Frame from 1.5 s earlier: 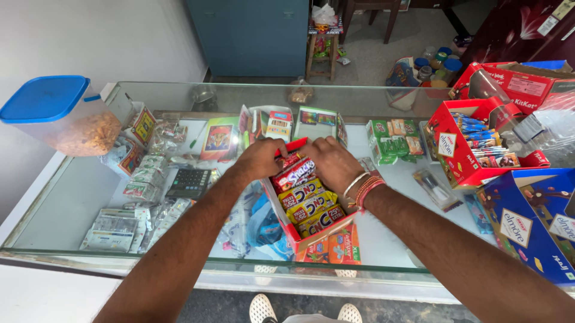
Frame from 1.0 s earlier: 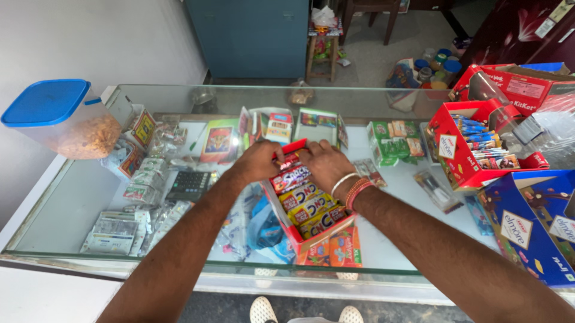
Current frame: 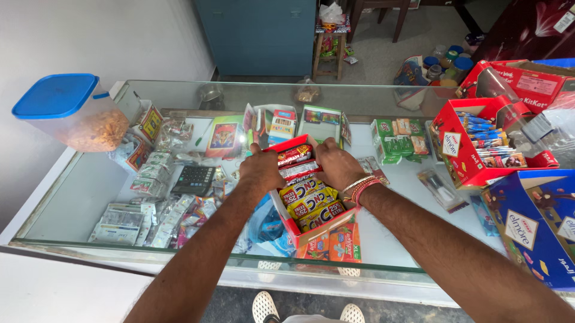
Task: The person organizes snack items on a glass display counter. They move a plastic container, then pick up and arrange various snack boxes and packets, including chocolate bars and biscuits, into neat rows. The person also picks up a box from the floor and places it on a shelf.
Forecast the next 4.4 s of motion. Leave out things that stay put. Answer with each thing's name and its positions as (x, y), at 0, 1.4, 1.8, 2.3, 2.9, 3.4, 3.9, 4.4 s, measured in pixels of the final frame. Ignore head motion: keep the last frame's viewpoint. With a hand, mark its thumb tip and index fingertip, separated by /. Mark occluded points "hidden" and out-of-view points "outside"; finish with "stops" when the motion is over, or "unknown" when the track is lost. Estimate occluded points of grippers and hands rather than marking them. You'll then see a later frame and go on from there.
red display box of yellow and red snack packs: (305, 190) (224, 162) (173, 130) (152, 118) (137, 113) stops
clear plastic container with blue lid: (74, 112) (74, 112) (74, 112) (74, 112) (72, 109) (72, 112) (85, 108) (85, 108)
left hand: (284, 190)/(273, 161) (198, 148)/(187, 137) (151, 147)/(150, 145) (124, 146)/(93, 114) (95, 133)/(75, 111) (87, 137)/(69, 116) (165, 127)/(150, 110) (352, 136)/(349, 115)
right hand: (317, 181)/(320, 160) (258, 157)/(261, 160) (206, 129)/(210, 133) (176, 115)/(182, 119) (164, 122)/(172, 111) (156, 124)/(178, 122) (192, 130)/(211, 116) (358, 136)/(370, 122)

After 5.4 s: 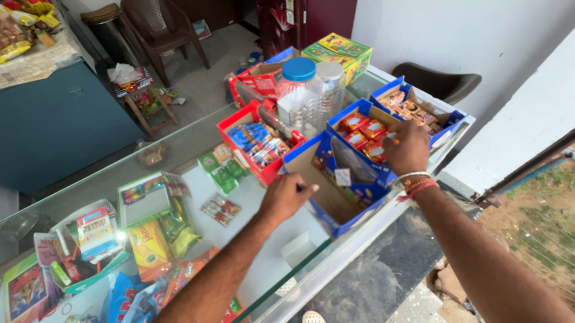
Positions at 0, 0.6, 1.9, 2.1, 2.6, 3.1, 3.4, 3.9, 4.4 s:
blue display box of red-orange biscuit packets: (367, 136) (377, 139) (167, 193) (160, 201) (167, 234) (159, 246) (164, 242) stops
small red-orange biscuit packet: hidden hidden hidden hidden (150, 244) (137, 255) (135, 228) (136, 210) (129, 209)
left hand: (316, 187)/(302, 189) (308, 187)/(297, 174) (158, 215)/(125, 207) (141, 230)/(114, 226) (128, 252)/(130, 238) (138, 279)/(134, 242) (137, 252)/(126, 221) (130, 228)/(119, 206) (134, 230)/(113, 205)
right hand: (386, 140)/(395, 130) (396, 157)/(395, 161) (204, 209)/(222, 187) (196, 213)/(219, 191) (185, 222)/(196, 201) (173, 267)/(163, 240) (174, 275)/(169, 248) (174, 233)/(174, 228) (161, 219)/(155, 218)

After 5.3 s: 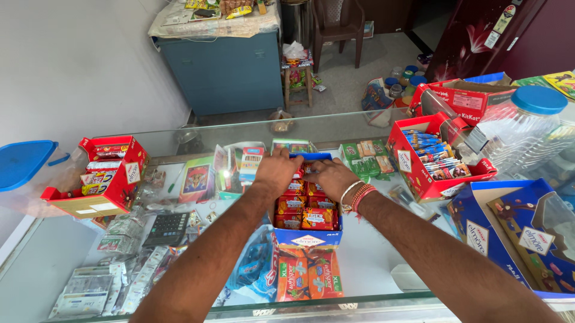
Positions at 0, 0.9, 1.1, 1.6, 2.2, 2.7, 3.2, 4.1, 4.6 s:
left hand: (289, 170)/(297, 158) (288, 173)/(290, 161) (283, 178)/(291, 161) (280, 195)/(280, 166) (287, 192)/(279, 164) (282, 194)/(282, 163) (293, 172)/(302, 161) (289, 171)/(303, 155) (309, 174)/(296, 153)
right hand: (319, 183)/(306, 178) (320, 179)/(306, 165) (317, 193)/(311, 179) (318, 215)/(310, 194) (314, 183)/(315, 159) (324, 182)/(319, 164) (332, 178)/(325, 157) (331, 167)/(318, 152) (329, 174)/(331, 156)

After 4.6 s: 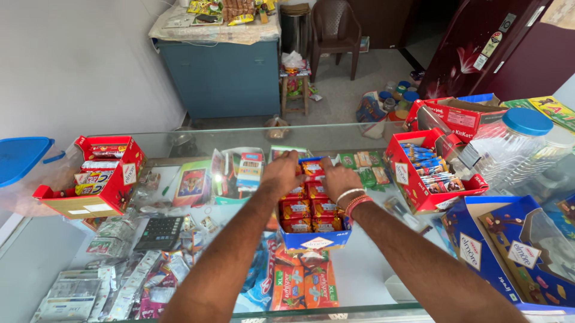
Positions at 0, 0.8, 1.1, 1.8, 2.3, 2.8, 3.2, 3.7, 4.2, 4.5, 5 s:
blue display box of red-orange biscuit packets: (311, 204) (253, 191) (194, 186) (155, 163) (152, 164) stops
blue display box of Parle-G biscuit packets: (566, 208) (566, 208) (566, 208) (566, 208) (566, 208) (566, 208) (566, 208) (566, 208) (566, 208) outside outside
left hand: (306, 180)/(293, 159) (229, 191)/(233, 181) (169, 200)/(158, 188) (121, 187)/(112, 168) (119, 189)/(121, 177) (145, 188)/(143, 170) (284, 183)/(288, 165) (425, 180)/(427, 164) (514, 183)/(517, 166) outside outside
right hand: (325, 180)/(327, 162) (281, 192)/(276, 176) (206, 212)/(225, 177) (180, 189)/(183, 157) (176, 190)/(175, 171) (185, 196)/(192, 156) (290, 192)/(289, 156) (438, 186)/(443, 155) (523, 188)/(540, 163) outside outside

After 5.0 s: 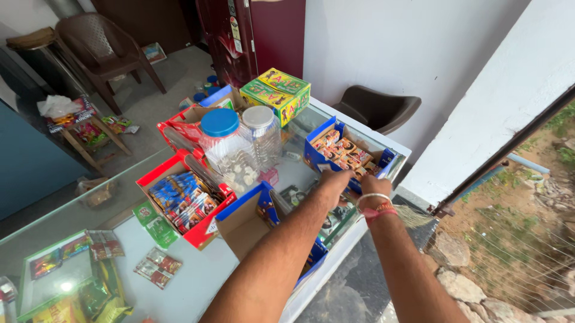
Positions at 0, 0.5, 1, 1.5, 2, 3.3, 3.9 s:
blue display box of Parle-G biscuit packets: (349, 156) (335, 128) (112, 174) (21, 306) outside outside outside
left hand: (355, 172)/(350, 176) (299, 132)/(270, 130) (57, 218)/(30, 217) outside outside outside outside
right hand: (364, 175)/(365, 176) (367, 159)/(364, 150) (191, 190)/(185, 174) (100, 280)/(99, 267) (93, 316)/(91, 307) outside/(28, 307) outside

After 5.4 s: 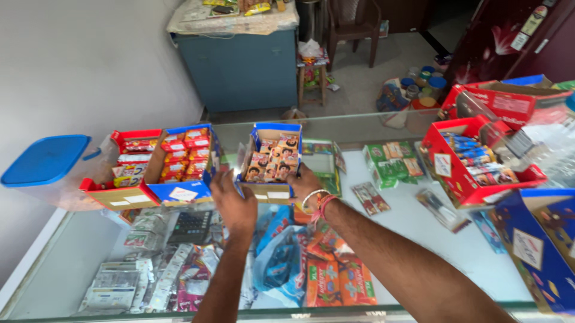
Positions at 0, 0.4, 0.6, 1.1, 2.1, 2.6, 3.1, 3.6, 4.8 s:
blue display box of Parle-G biscuit packets: (272, 161) (245, 158) (243, 157) stops
red display box of blue chocolate bars: (476, 161) (476, 161) (476, 161) (476, 161) (476, 161) (476, 161) (462, 153) (440, 152) (295, 151)
left hand: (245, 188)/(229, 172) (214, 186)/(204, 171) (205, 183)/(206, 171) (209, 184)/(205, 171) (438, 168)/(439, 138) (469, 167)/(457, 146) (469, 196)/(452, 180) (429, 183)/(421, 177) (278, 179)/(275, 166)
right hand: (285, 176)/(288, 168) (263, 164)/(265, 160) (262, 163)/(262, 160) (256, 164)/(261, 163) (443, 160)/(447, 139) (542, 157)/(541, 145) (545, 180)/(546, 167) (553, 185)/(548, 169) (316, 195)/(312, 157)

